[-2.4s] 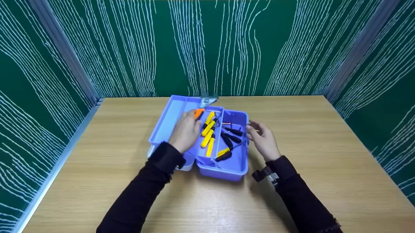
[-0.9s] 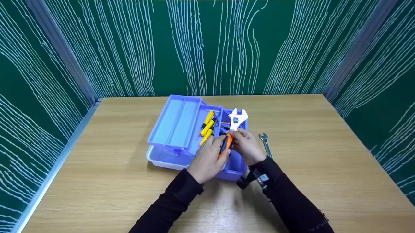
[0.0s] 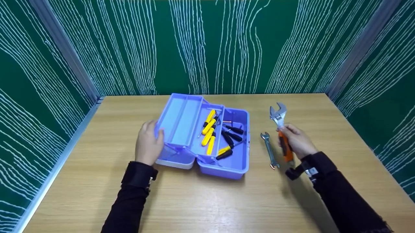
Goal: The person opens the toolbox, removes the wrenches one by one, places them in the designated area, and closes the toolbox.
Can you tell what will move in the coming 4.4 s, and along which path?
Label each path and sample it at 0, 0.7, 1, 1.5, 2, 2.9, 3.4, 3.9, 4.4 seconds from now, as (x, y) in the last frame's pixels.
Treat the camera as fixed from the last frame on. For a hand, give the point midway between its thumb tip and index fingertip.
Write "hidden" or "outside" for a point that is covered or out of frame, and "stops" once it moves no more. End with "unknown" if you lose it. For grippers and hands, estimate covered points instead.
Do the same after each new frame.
orange-handled adjustable wrench: (284, 137) (299, 139) (299, 142) (296, 142) (295, 143) (295, 146) stops
right hand: (287, 127) (304, 136) (303, 139) (302, 140) (301, 143) (301, 143) (280, 126) (256, 132) (255, 134)

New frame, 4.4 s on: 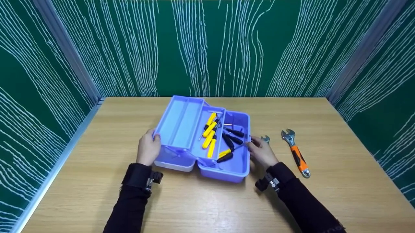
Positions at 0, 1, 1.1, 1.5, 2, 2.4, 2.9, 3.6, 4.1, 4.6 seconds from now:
purple toolbox with white lid: (202, 140) (202, 140) (202, 140) (203, 140) (204, 139) (207, 137) (213, 135) (222, 136) (225, 139) (225, 141)
left hand: (166, 130) (165, 150) (164, 150) (164, 146) (166, 136) (168, 127) (185, 118) (231, 128) (253, 144) unknown

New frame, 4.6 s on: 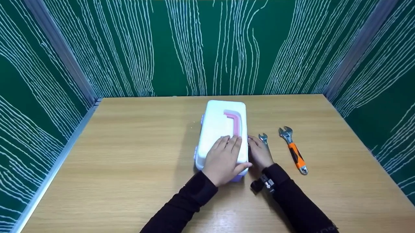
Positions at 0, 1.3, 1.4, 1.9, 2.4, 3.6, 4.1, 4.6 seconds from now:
right hand: (255, 135) (257, 142) (259, 142) (266, 135) (262, 131) (256, 135) stops

